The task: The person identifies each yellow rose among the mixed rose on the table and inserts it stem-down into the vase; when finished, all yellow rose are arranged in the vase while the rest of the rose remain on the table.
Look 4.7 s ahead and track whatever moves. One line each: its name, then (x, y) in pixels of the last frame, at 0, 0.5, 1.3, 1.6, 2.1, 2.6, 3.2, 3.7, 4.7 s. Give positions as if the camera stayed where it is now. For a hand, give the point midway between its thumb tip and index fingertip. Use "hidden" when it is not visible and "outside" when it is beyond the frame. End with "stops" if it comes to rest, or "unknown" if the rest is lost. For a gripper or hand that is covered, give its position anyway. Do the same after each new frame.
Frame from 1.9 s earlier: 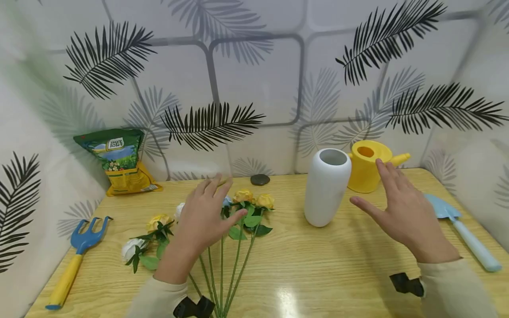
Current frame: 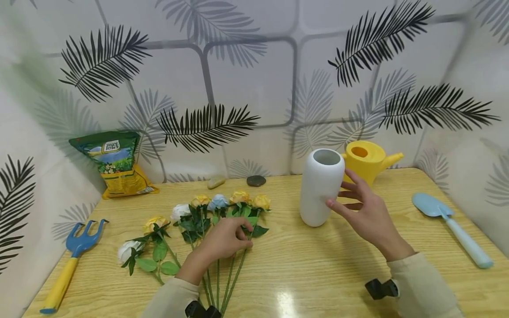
yellow rose: (261, 203) (270, 195) (283, 122) (293, 84) (308, 18) (313, 6) (332, 59) (334, 80) (341, 104)
left hand: (255, 232) (259, 227) (279, 171) (293, 140) (313, 93) (319, 83) (325, 122) (323, 134) (324, 143)

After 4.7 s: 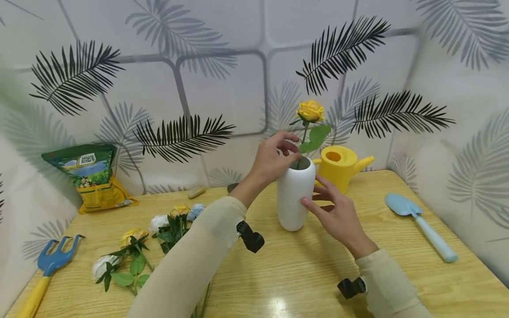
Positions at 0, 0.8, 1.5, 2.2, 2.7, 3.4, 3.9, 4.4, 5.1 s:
yellow rose: (311, 111) (307, 120) stops
yellow rose: (219, 207) (219, 207) (219, 207) (219, 207) (219, 207) (219, 207) (218, 205) (221, 196) (241, 135)
left hand: (296, 148) (288, 147) (251, 158) (224, 209) (221, 234) (222, 242) (223, 241) (223, 233) (244, 189)

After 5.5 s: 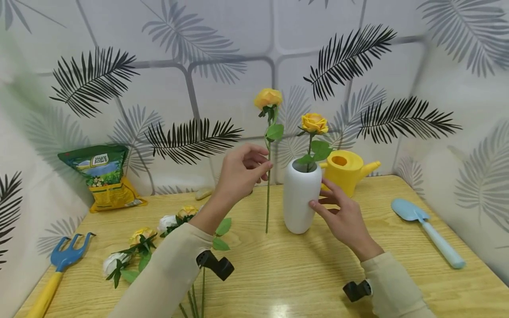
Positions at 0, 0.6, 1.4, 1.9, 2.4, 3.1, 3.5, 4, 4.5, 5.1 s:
yellow rose: (268, 99) (273, 28) (286, 68) (282, 89) (281, 95) (282, 114) (282, 120) stops
left hand: (270, 159) (286, 105) (292, 132) (290, 149) (291, 150) (290, 158) (286, 161) (270, 177) (232, 204) (195, 232)

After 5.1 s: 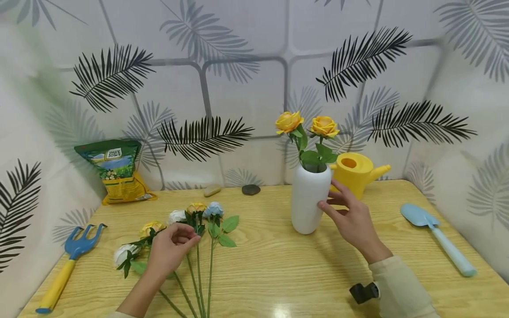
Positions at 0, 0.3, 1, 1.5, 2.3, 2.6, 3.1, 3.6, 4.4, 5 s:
yellow rose: (196, 208) (196, 208) (196, 208) (197, 192) (264, 93) (272, 58) (270, 45) (268, 44) (258, 81) (268, 88)
left hand: (204, 228) (206, 234) (209, 242) (206, 229) (273, 161) (288, 130) (289, 112) (287, 110) (286, 134) (291, 141)

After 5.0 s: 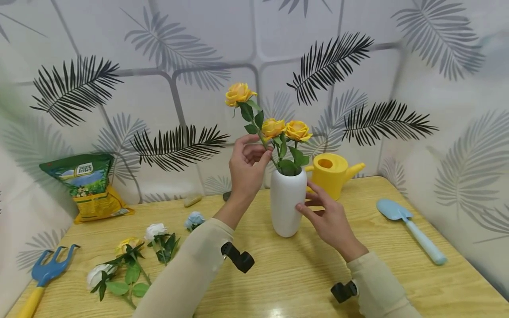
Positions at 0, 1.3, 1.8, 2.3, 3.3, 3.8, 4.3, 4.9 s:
yellow rose: (239, 95) (255, 112) (260, 120) (265, 126) (267, 134) stops
left hand: (266, 145) (272, 156) (274, 161) (276, 163) (247, 185) (195, 217) (157, 245) (161, 260)

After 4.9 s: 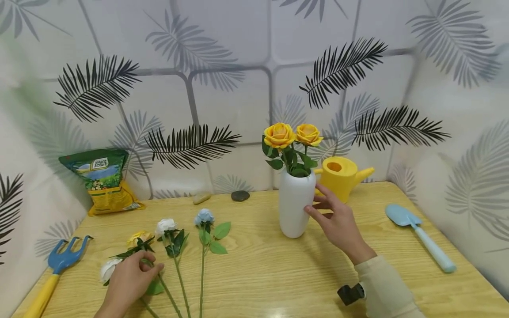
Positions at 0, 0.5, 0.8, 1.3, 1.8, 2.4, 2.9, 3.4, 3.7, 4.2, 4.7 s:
yellow rose: (139, 239) (142, 236) (144, 231) (138, 220) (144, 193) (201, 131) (262, 87) (268, 40) (289, 56) (327, 97) (328, 133)
left hand: (170, 255) (171, 253) (167, 250) (162, 243) (172, 224) (228, 186) (283, 151) (293, 114) (299, 125) (313, 150) (307, 167)

